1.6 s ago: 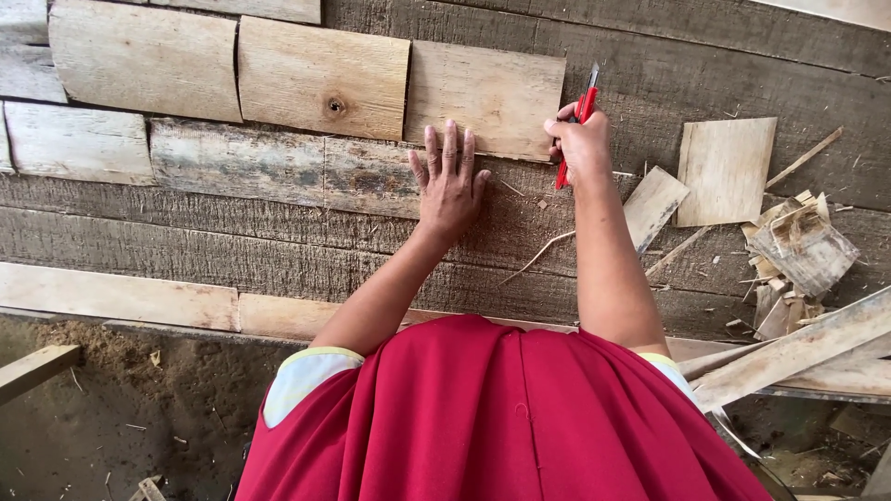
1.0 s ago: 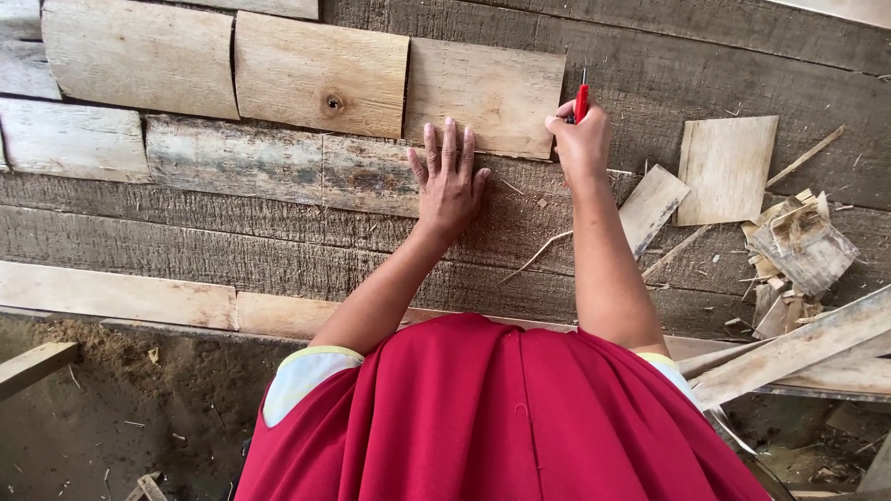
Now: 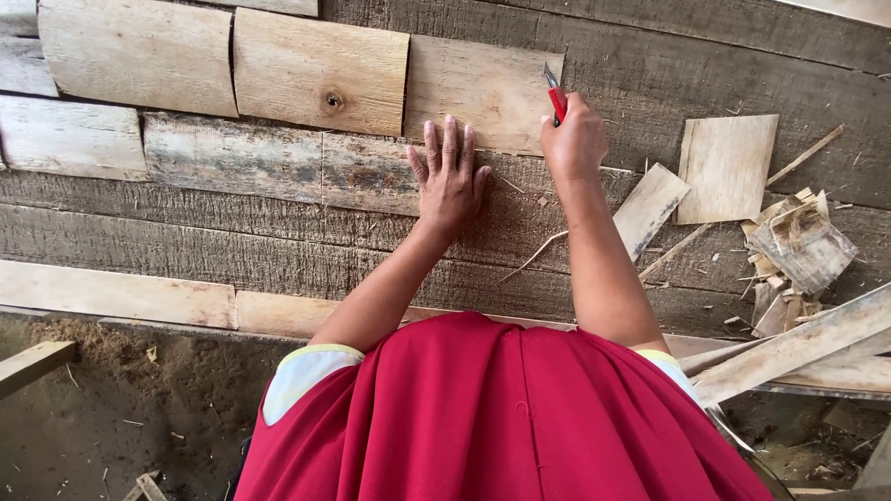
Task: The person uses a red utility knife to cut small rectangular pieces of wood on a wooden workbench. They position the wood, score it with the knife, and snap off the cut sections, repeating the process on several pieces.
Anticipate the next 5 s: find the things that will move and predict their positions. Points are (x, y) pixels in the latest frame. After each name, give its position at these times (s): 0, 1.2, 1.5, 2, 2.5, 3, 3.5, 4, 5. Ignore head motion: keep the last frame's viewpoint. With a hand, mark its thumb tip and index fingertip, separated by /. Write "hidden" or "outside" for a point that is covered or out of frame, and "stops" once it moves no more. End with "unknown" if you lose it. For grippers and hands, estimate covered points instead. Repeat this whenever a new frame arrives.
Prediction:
red utility knife: (558, 102) (562, 124) (534, 173) (594, 262) (747, 344) (792, 385) (792, 370) (756, 353) outside
long veneer strip with dark edge: (800, 344) (800, 344) (800, 344) (800, 344) (800, 344) (849, 346) (823, 297) (808, 298) (815, 272)
long veneer strip with gray smudge: (860, 349) (860, 349) (860, 349) (860, 349) (860, 349) (889, 337) (869, 335) (847, 318) (814, 315)
left hand: (487, 168)/(470, 127) (490, 168)/(469, 129) (494, 187)/(479, 145) (558, 293)/(568, 255) (653, 359)/(662, 338) (701, 402)/(706, 362) (696, 348)/(688, 318) (672, 331)/(698, 308) (727, 326)/(741, 307)
right hand: (546, 117)/(560, 112) (547, 142)/(561, 125) (520, 193)/(529, 184) (586, 276)/(595, 269) (727, 347)/(744, 347) (770, 378)/(789, 388) (767, 366)/(769, 366) (750, 349)/(751, 347) outside

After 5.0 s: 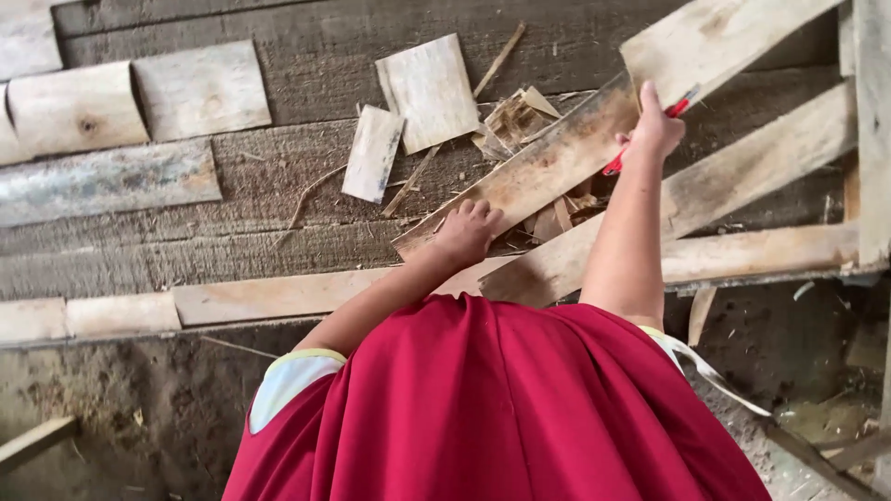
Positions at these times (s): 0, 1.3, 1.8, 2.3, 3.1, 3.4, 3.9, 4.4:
red utility knife: (651, 131) (280, 264) (237, 287) (225, 227) outside outside outside outside
long veneer strip with dark edge: (550, 164) (432, 256) stops
long pale veneer strip with knot: (738, 28) (347, 123) (318, 207) (342, 224) stops
left hand: (490, 238)/(496, 216) (225, 234)/(240, 210) (172, 252)/(171, 227) (214, 247)/(201, 228) (108, 236)/(99, 211) (45, 235)/(41, 211) outside outside
right hand: (648, 83)/(660, 116) (251, 247)/(273, 255) (216, 267)/(230, 270) (207, 233)/(215, 209) outside outside outside outside

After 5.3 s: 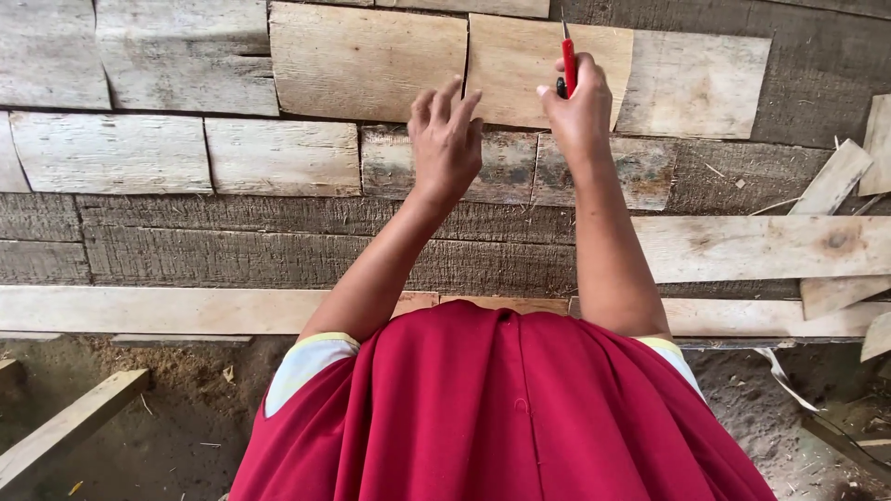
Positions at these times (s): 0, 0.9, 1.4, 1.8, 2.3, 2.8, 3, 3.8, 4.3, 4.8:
red utility knife: (569, 67) (644, 65) (643, 63) (659, 65) (524, 173) (483, 276) (462, 304) (158, 351) outside outside
left hand: (479, 118)/(476, 92) (494, 83)/(492, 37) (497, 87)/(493, 39) (496, 90)/(494, 45) (487, 197)/(485, 158) (487, 311)/(472, 278) (473, 328)/(456, 301) (180, 380)/(174, 368) (14, 383)/(10, 368) outside
right hand: (542, 87)/(560, 69) (605, 85)/(629, 64) (606, 83)/(632, 60) (625, 72)/(644, 69) (502, 197)/(510, 175) (483, 299)/(479, 281) (463, 325)/(460, 307) (167, 368)/(157, 354) outside outside

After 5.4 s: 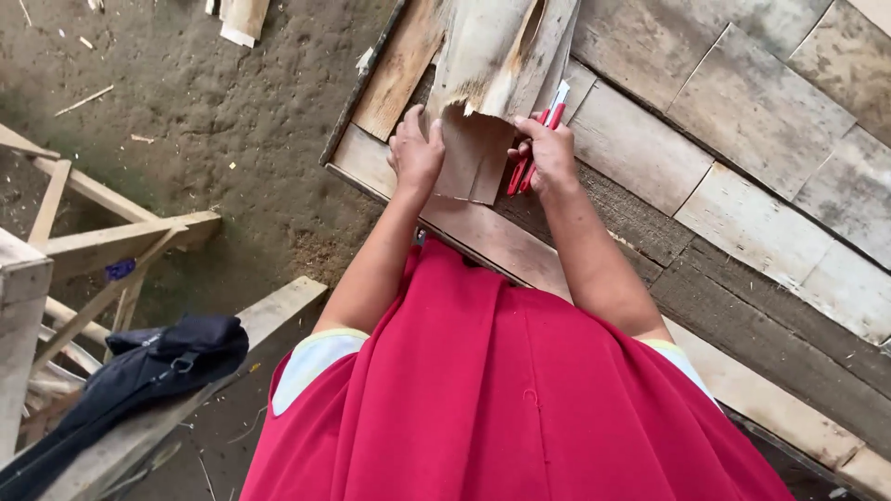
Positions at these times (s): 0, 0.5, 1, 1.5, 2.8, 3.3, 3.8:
red utility knife: (539, 139) (574, 138) (594, 137) (654, 198) outside outside outside
stack of curled veneer sheets: (490, 77) (507, 72) (536, 90) (590, 173) outside outside outside
left hand: (439, 123)/(422, 108) (463, 77)/(441, 104) (507, 108)/(490, 97) (528, 207)/(523, 179) outside outside outside
right hand: (518, 120)/(529, 120) (548, 129)/(558, 123) (575, 113)/(579, 105) (619, 200)/(616, 174) outside outside outside

